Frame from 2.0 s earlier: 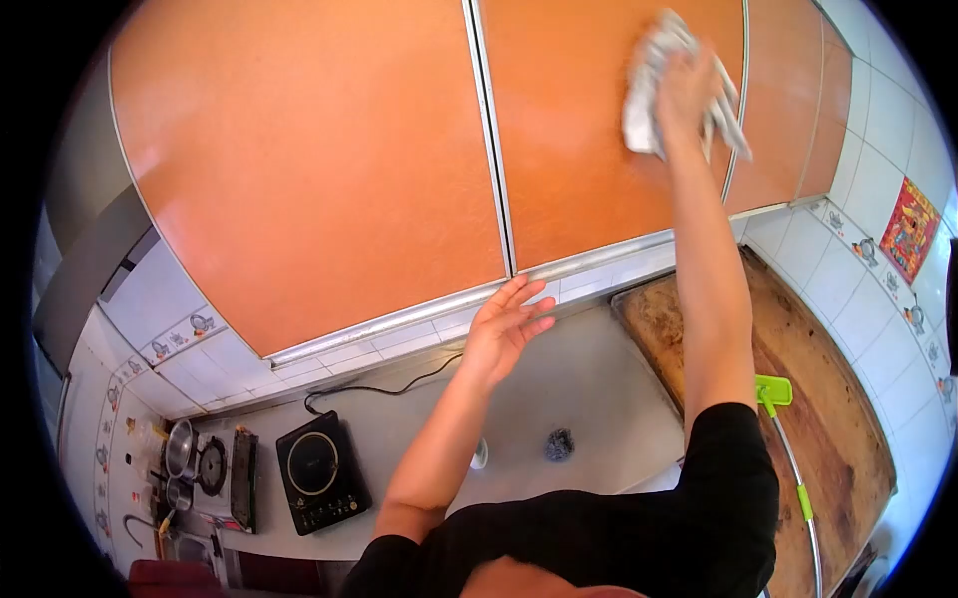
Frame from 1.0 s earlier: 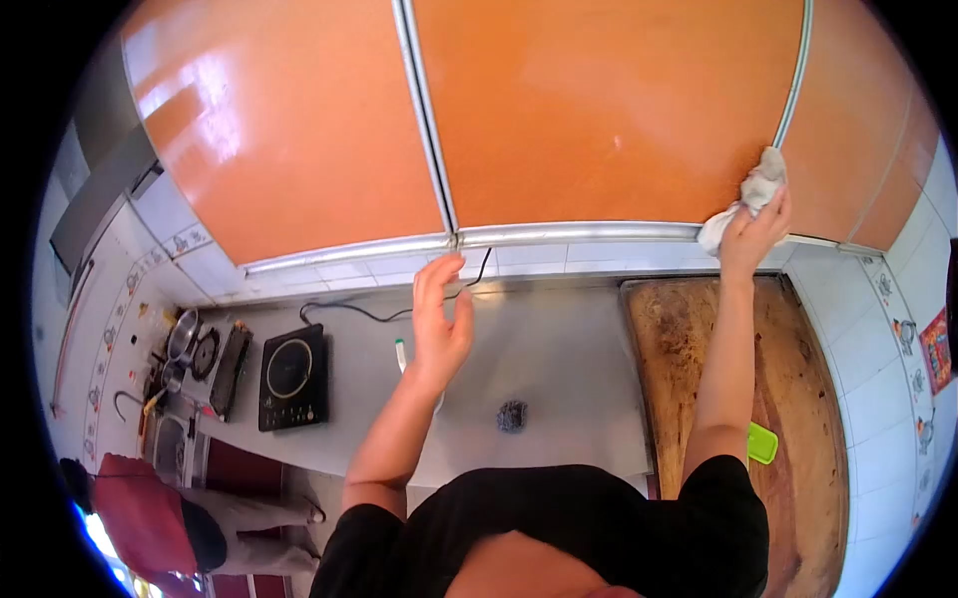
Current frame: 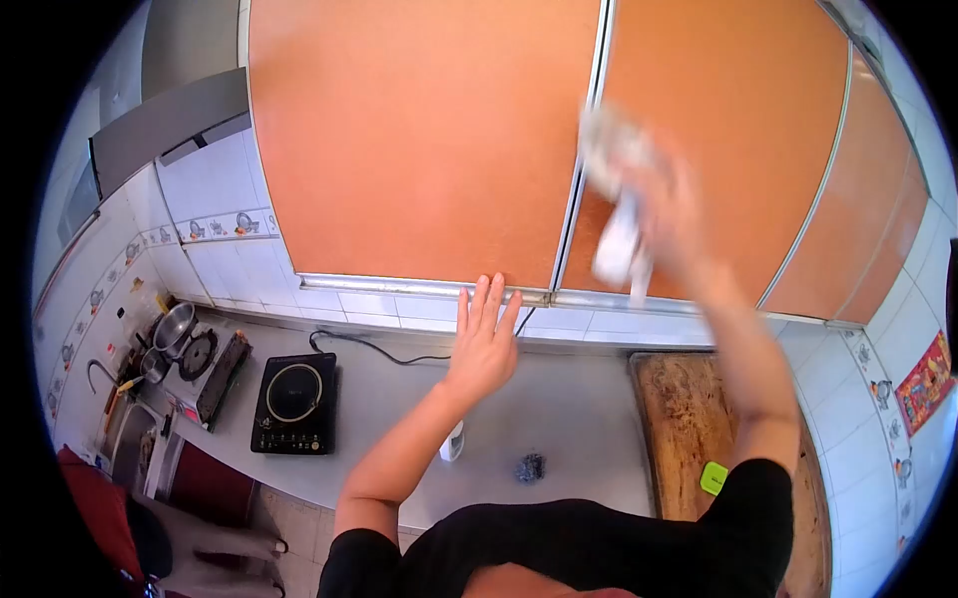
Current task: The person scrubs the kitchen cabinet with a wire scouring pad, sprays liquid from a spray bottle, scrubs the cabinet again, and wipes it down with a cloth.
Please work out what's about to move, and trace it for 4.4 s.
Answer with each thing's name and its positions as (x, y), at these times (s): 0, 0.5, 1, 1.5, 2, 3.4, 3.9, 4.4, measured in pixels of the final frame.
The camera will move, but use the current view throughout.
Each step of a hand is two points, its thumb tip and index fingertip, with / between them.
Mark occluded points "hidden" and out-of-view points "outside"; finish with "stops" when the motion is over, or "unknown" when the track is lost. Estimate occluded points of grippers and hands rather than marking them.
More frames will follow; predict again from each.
white cleaning cloth with red stripes: (620, 187) (514, 229) (432, 41) outside (292, 269) (510, 349) (271, 318) (290, 346)
left hand: (507, 337)/(517, 295) (418, 356)/(412, 319) (347, 379)/(337, 347) (350, 413)/(341, 385) (348, 404)/(345, 378) (340, 428)/(344, 411) (308, 423)/(310, 404) (279, 344)/(284, 325)
right hand: (626, 182)/(612, 158) (488, 270)/(464, 254) (420, 64)/(395, 31) (371, 7)/outside (284, 285)/(272, 256) (507, 324)/(523, 304) (265, 306)/(274, 293) (308, 333)/(310, 318)

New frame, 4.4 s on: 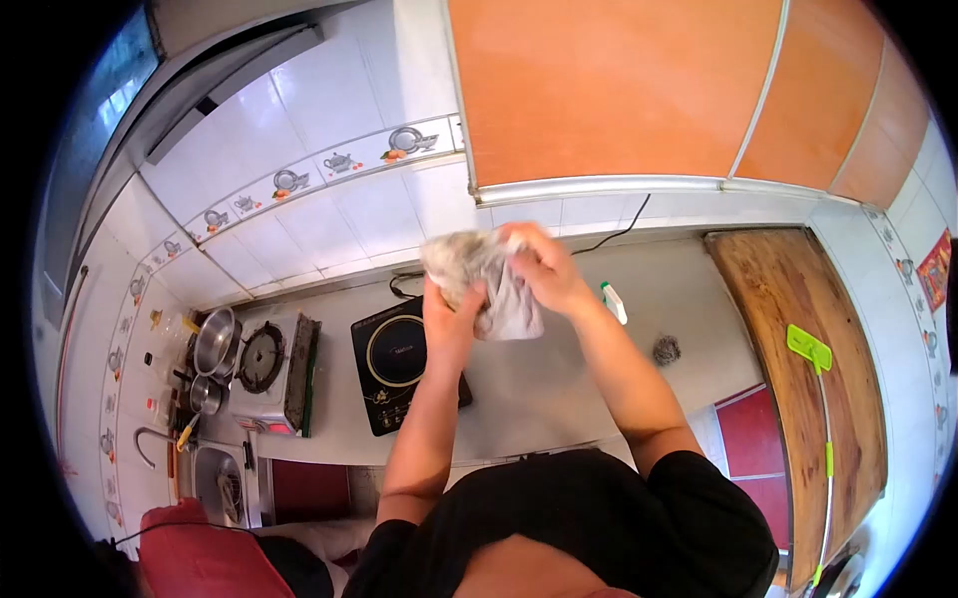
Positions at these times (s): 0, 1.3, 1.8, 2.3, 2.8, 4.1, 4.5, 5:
white cleaning cloth with red stripes: (484, 281) (585, 230) (619, 225) (758, 216) (749, 221) (818, 218) (819, 212) (850, 211)
left hand: (475, 283)/(458, 260) (571, 230)/(561, 190) (611, 222)/(590, 183) (760, 217)/(751, 185) (744, 220)/(737, 190) (822, 228)/(816, 201) (821, 238)/(823, 212) (764, 290)/(768, 269)
right hand: (508, 258)/(499, 241) (604, 217)/(602, 184) (636, 213)/(626, 183) (758, 215)/(758, 190) (756, 212)/(753, 189) (825, 218)/(824, 202) (817, 210)/(822, 199) (853, 209)/(858, 209)

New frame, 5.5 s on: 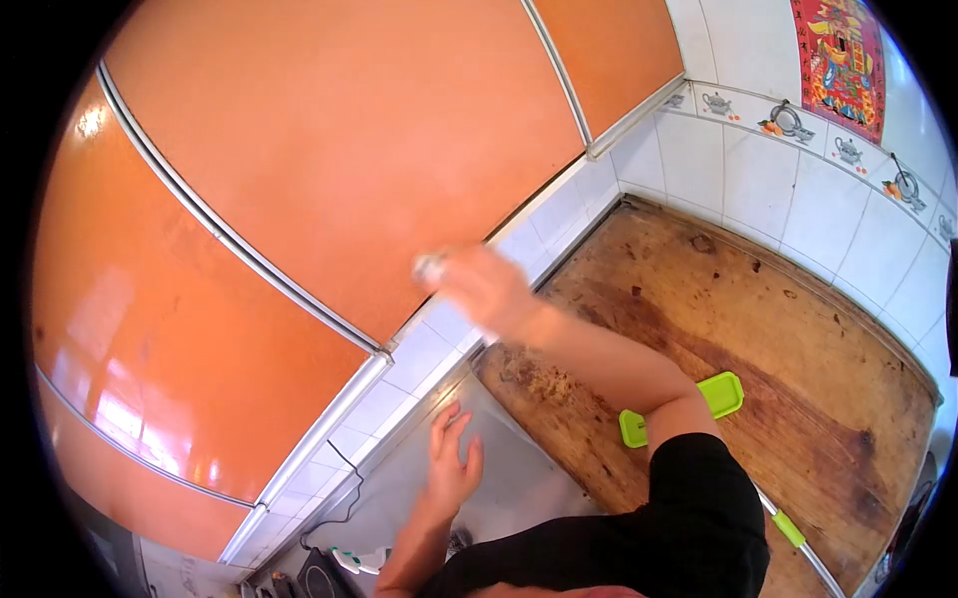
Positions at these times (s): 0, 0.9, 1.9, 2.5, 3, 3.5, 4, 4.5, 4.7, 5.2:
white cleaning cloth with red stripes: (439, 272) (492, 168) (494, 120) (539, 426) (535, 461) (498, 333) (521, 300) (539, 218) (582, 192) (570, 174)
left hand: (473, 438)/(466, 412) (484, 491)/(485, 473) (470, 513)/(470, 496) (516, 446)/(495, 425) (503, 439)/(509, 430) (403, 339)/(409, 316) (369, 319)/(406, 296) (365, 317)/(407, 288) stops
right hand: (444, 286)/(434, 271) (457, 82)/(450, 88) (486, 52)/(487, 24) (528, 388)/(517, 375) (549, 434)/(546, 435) (479, 311)/(471, 279) (472, 295)/(456, 273) (519, 173)/(522, 155) (531, 167)/(526, 143) (545, 124)/(539, 100)

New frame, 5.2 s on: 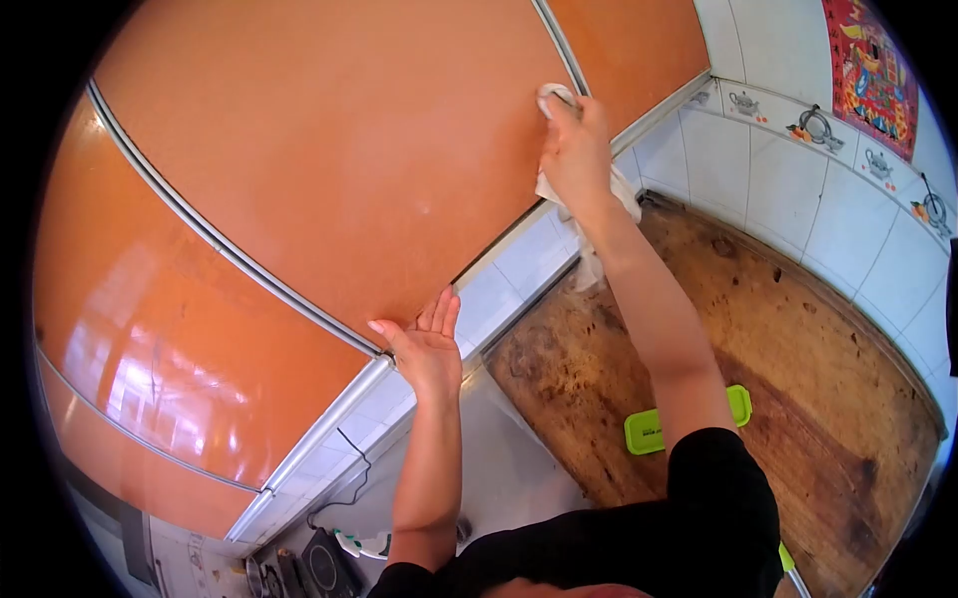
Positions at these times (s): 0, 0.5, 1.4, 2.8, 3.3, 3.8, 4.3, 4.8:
white cleaning cloth with red stripes: (581, 179) (585, 123) (543, 105) (392, 231) (482, 81) (421, 147) (486, 386) (428, 519)
left hand: (366, 322)/(411, 287) (367, 322)/(404, 287) (367, 322)/(412, 286) (370, 327)/(406, 285) (373, 323)/(427, 292) (371, 325)/(429, 295) (438, 387)/(496, 358) (417, 529)/(408, 522)
right hand: (555, 125)/(548, 99) (540, 60)/(565, 39) (484, 36)/(505, 13) (298, 291)/(275, 279) (403, 66)/(408, 27) (358, 110)/(378, 62) (444, 334)/(427, 307) (439, 494)/(436, 489)

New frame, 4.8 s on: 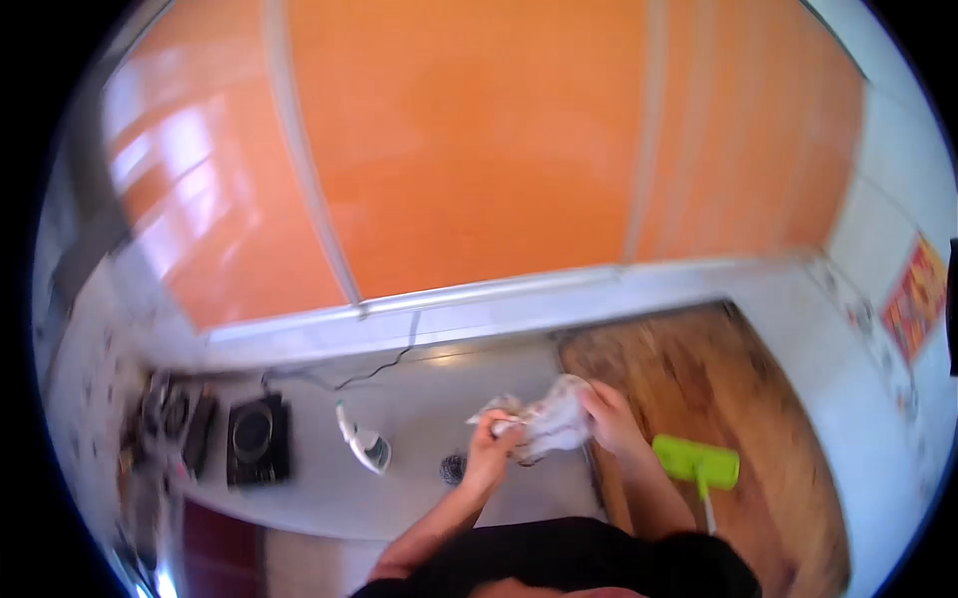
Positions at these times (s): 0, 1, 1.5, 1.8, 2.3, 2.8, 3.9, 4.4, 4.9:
white cleaning cloth with red stripes: (542, 419) (815, 272) (812, 224) (813, 210) (820, 231) (828, 208) (648, 486) outside (711, 498)
left hand: (519, 426)/(510, 417) (753, 289)/(751, 266) (672, 363)/(681, 349) (639, 441)/(641, 400) unknown
right hand: (580, 395)/(568, 392) (812, 262)/(826, 263) (810, 220)/(820, 214) (806, 210)/(811, 201) (815, 228)/(820, 226) (835, 190)/(839, 183) (633, 496)/(643, 483) outside (732, 514)/(735, 503)

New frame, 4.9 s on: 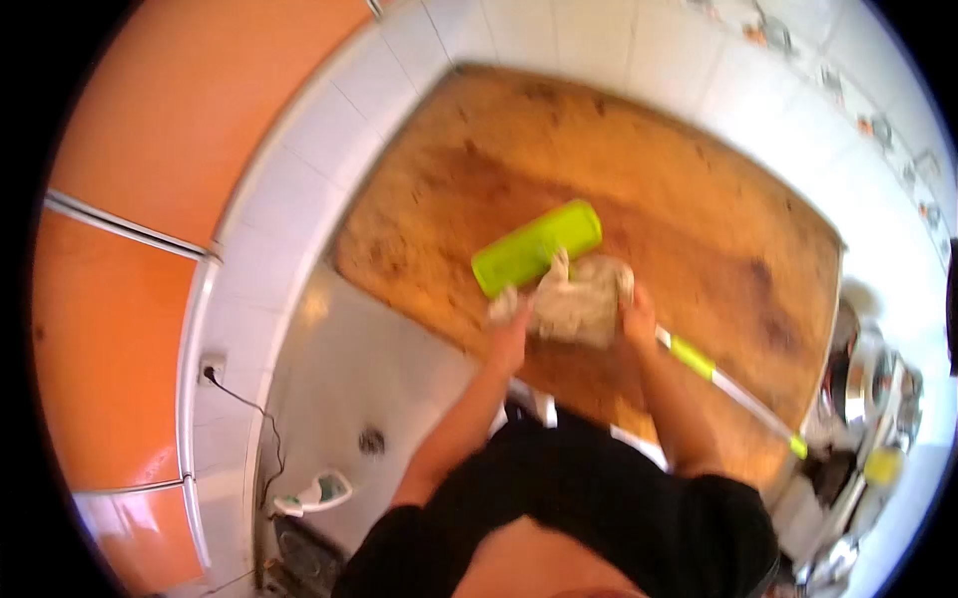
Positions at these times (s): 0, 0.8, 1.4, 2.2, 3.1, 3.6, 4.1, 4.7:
white cleaning cloth with red stripes: (576, 302) (518, 52) outside outside outside outside outside outside
left hand: (530, 308)/(529, 302) (496, 291)/(466, 244) unknown
right hand: (619, 299)/(613, 282) (520, 38)/(518, 24) outside outside outside outside unknown

